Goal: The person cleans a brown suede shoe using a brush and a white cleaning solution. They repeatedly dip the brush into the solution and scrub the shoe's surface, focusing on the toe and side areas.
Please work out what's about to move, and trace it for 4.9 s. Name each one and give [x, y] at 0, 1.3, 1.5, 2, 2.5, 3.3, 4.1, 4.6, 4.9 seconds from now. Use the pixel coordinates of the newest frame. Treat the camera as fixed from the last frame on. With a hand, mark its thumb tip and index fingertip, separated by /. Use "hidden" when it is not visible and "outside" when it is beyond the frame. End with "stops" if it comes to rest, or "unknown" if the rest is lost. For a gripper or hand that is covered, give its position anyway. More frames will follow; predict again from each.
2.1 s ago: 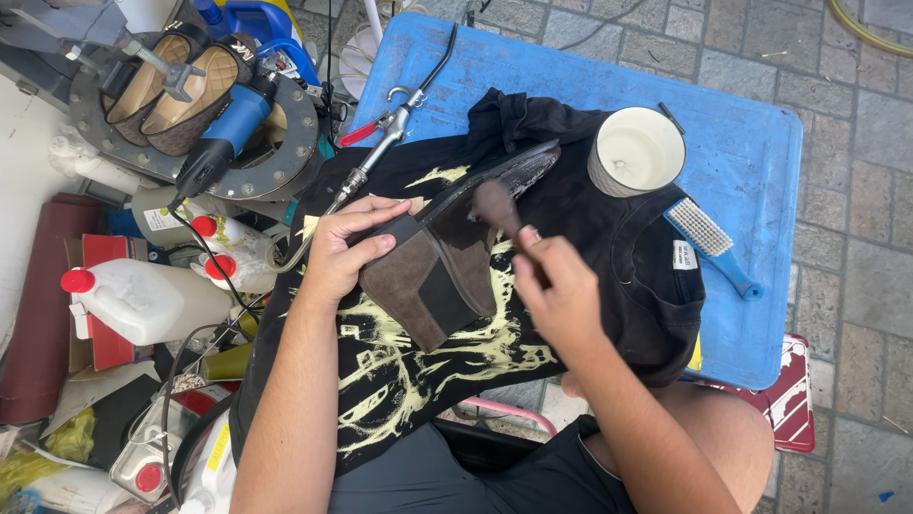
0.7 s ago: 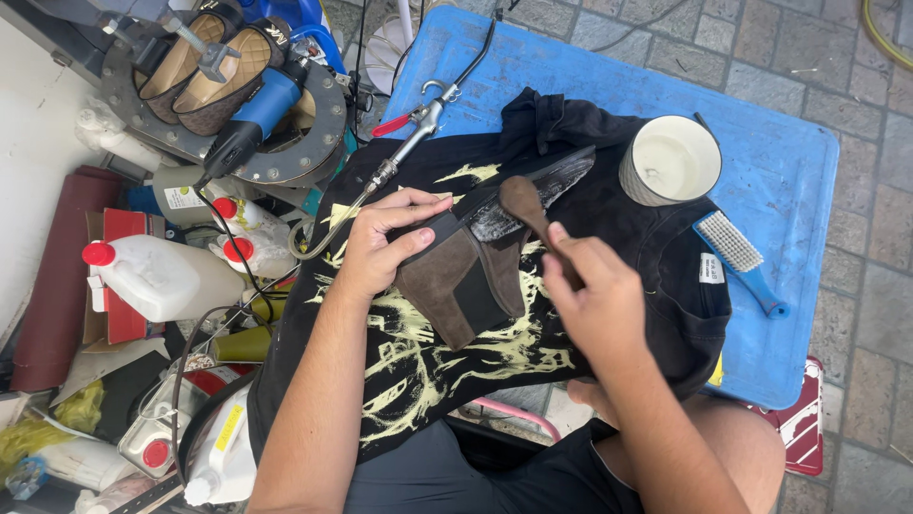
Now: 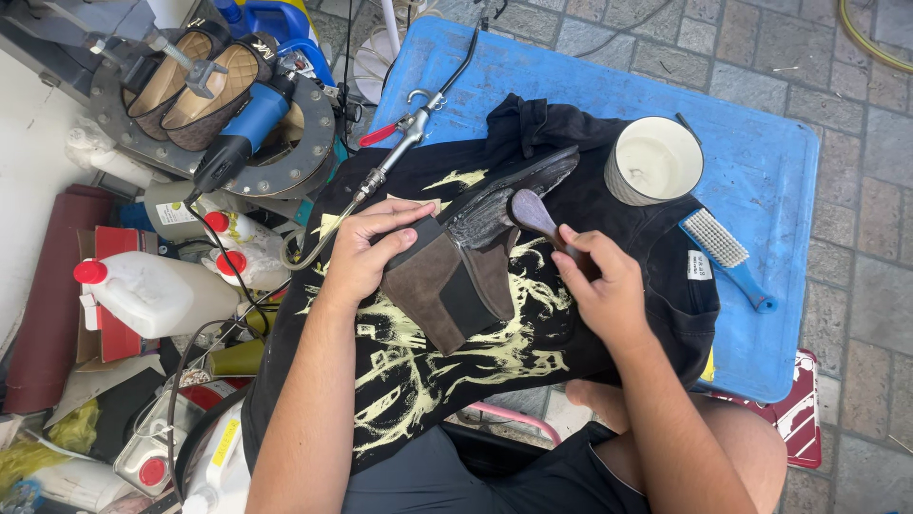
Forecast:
brown wooden-handled brush: [551, 233] [583, 214] [519, 262] [691, 184] [698, 194] [713, 206] [550, 276] [544, 291] [524, 245]
left hand: [413, 238]/[428, 208] [388, 226]/[416, 198] [393, 230]/[420, 204] [407, 234]/[431, 208] [414, 251]/[436, 210] [407, 233]/[426, 201] [414, 234]/[430, 205] [414, 233]/[429, 205] [419, 239]/[434, 206]
right hand: [551, 258]/[562, 245] [572, 238]/[583, 217] [531, 279]/[532, 258] [682, 236]/[703, 192] [702, 215]/[718, 205] [703, 237]/[728, 224] [564, 290]/[555, 262] [560, 300]/[546, 277] [533, 263]/[531, 236]

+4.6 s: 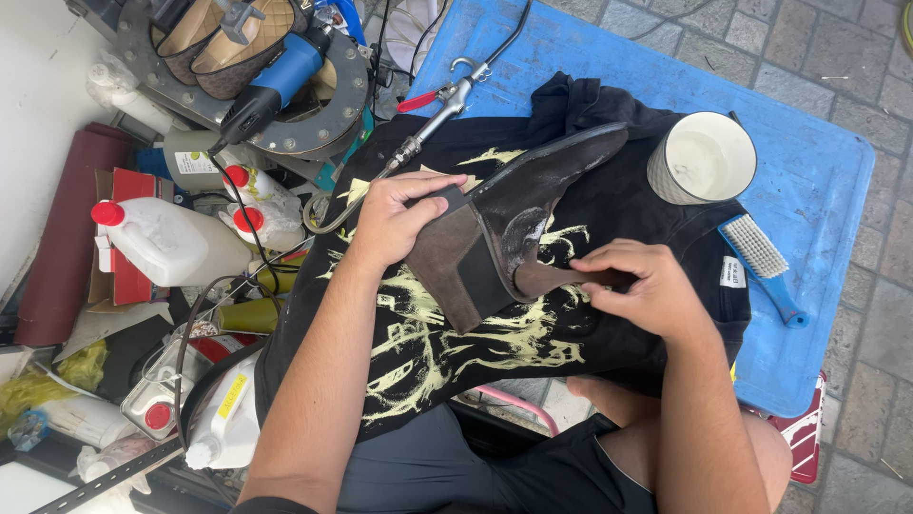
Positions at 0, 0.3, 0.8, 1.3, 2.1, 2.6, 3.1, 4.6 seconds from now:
brown wooden-handled brush: [568, 278] [555, 229] [563, 275] [561, 269] [563, 264] [745, 187] [750, 193] [575, 265]
left hand: [442, 205]/[460, 178] [447, 212]/[466, 179] [446, 213]/[465, 182] [444, 210]/[462, 180] [438, 196]/[454, 178] [443, 199]/[459, 180] [441, 188]/[452, 176] [431, 180]/[445, 178]
right hand: [583, 289]/[572, 265] [561, 249]/[563, 221] [578, 290]/[568, 263] [575, 283]/[569, 257] [569, 280]/[566, 257] [727, 237]/[780, 187] [753, 220]/[765, 215] [597, 285]/[598, 261]

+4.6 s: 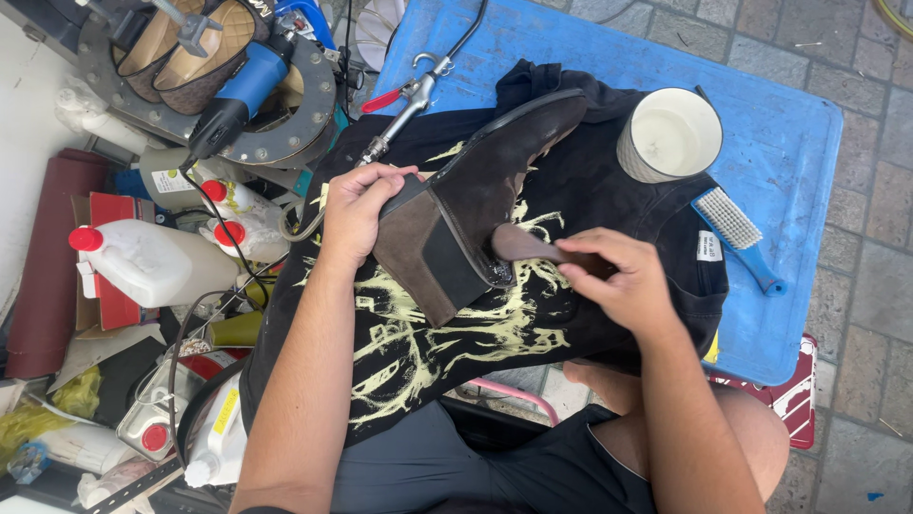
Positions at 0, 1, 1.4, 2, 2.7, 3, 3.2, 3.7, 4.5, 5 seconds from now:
brown suede ankle boot: [466, 208] [467, 218] [471, 217] [471, 220] [478, 220] [477, 220] [480, 221] [476, 222] [466, 223] [466, 222]
brown wooden-handled brush: [548, 251] [534, 261] [519, 243] [529, 237] [555, 203] [512, 225] [566, 194] [503, 226] [582, 195] [538, 230]
left hand: [400, 178]/[414, 176] [407, 186]/[418, 186] [415, 188]/[425, 182] [418, 193]/[427, 183] [416, 195]/[425, 183] [413, 199]/[424, 181] [420, 207]/[432, 182] [422, 213]/[433, 180] [413, 193]/[421, 180] [412, 191]/[420, 176]
right hand: [571, 270]/[570, 246] [556, 273]/[549, 248] [534, 258]/[531, 231] [548, 251]/[546, 224] [557, 224]/[576, 215] [523, 256]/[533, 233] [564, 218]/[582, 205] [511, 251]/[523, 229] [577, 216]/[598, 203] [537, 251]/[544, 227]

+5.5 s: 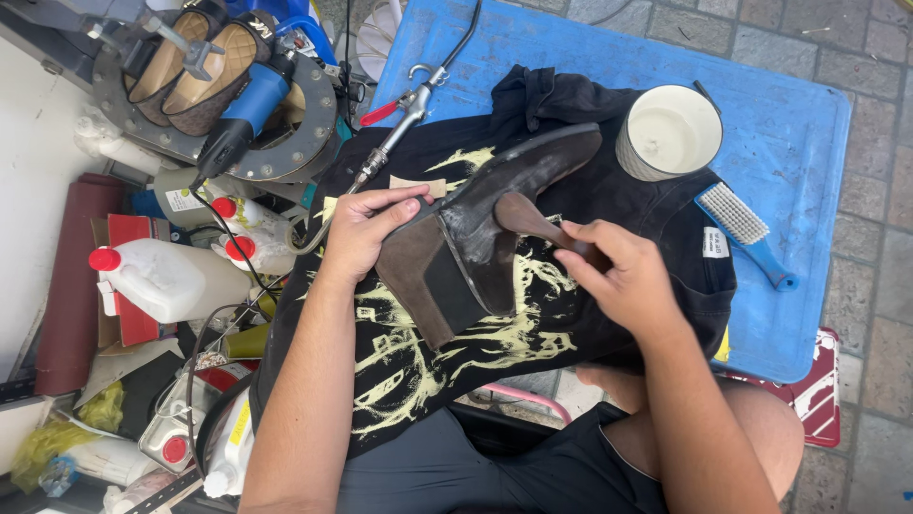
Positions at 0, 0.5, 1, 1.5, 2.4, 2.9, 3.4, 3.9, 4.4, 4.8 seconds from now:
brown suede ankle boot: [471, 233] [468, 230] [474, 232] [482, 227] [466, 219] [466, 217] [469, 207] [469, 204] [471, 208] [475, 210]
brown wooden-handled brush: [548, 233] [602, 216] [707, 172] [703, 173] [537, 223] [517, 255] [541, 209] [591, 168] [706, 158] [704, 165]
left hand: [417, 207]/[423, 190] [410, 199]/[419, 186] [416, 202]/[424, 186] [425, 214]/[414, 189] [418, 194]/[422, 183] [419, 189]/[422, 177] [419, 182]/[423, 171] stops
right hand: [557, 256]/[565, 230] [606, 240]/[620, 218] [709, 208]/[721, 179] [705, 205]/[714, 191] [546, 246]/[540, 213] [531, 272]/[515, 243] [548, 232]/[551, 196] [580, 195]/[599, 158] [696, 203]/[718, 178] [711, 195]/[722, 177]

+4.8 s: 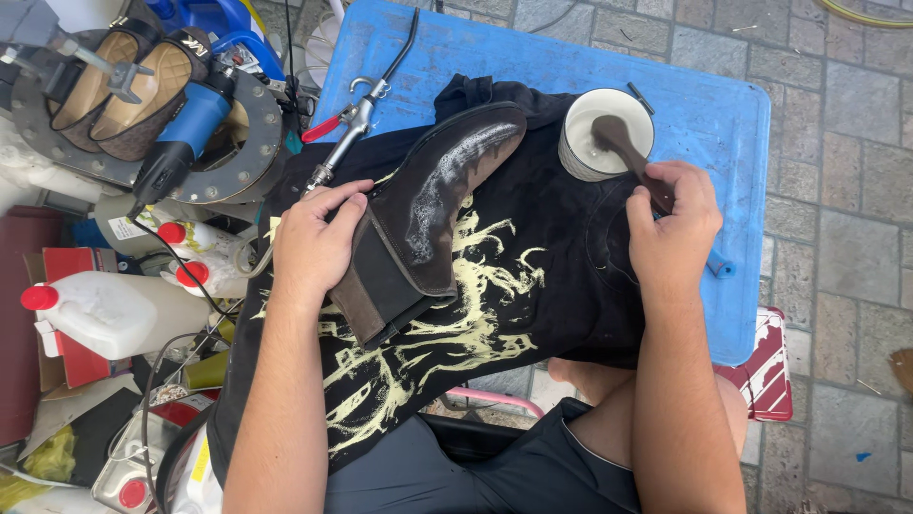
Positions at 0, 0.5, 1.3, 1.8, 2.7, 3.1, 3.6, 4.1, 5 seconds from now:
brown wooden-handled brush: [633, 160] [629, 167] [479, 210] [487, 205] [472, 217] [496, 203] [501, 276] [498, 282] [517, 292]
right hand: [642, 189]/[651, 171] [643, 211]/[657, 188] [495, 247]/[499, 209] [498, 236]/[502, 212] [484, 253]/[488, 230] [509, 236]/[512, 209] [526, 291]/[513, 273] [519, 302]/[515, 284] [526, 310]/[521, 291]

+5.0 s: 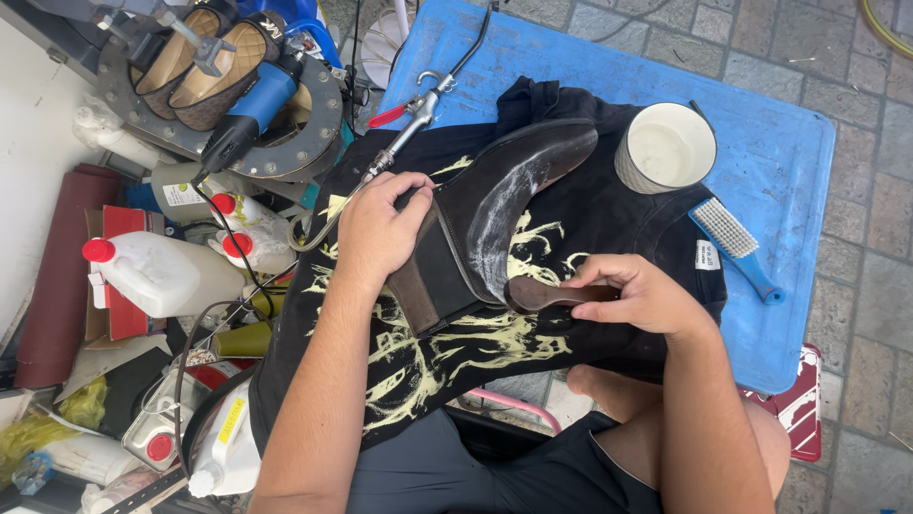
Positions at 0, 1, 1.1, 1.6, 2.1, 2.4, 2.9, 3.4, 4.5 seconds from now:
brown suede ankle boot: [474, 224] [475, 228] [476, 229] [473, 225] [475, 229] [476, 234] [484, 243] [487, 243] [495, 230]
brown wooden-handled brush: [562, 296] [557, 303] [563, 292] [551, 262] [564, 232] [561, 224] [581, 233] [580, 235] [576, 241]
left hand: [428, 193]/[429, 189] [429, 199]/[430, 193] [431, 200]/[432, 194] [428, 193]/[429, 187] [431, 199]/[432, 191] [434, 207]/[437, 191] [482, 264]/[485, 241] [435, 234]/[435, 239] [453, 219]/[443, 212]
right hand: [570, 315]/[567, 296] [573, 326]/[567, 304] [577, 312]/[572, 289] [571, 287]/[566, 261] [567, 260]/[572, 232] [563, 254]/[572, 226] [580, 252]/[586, 235] [578, 258]/[587, 235] [574, 262]/[583, 239]

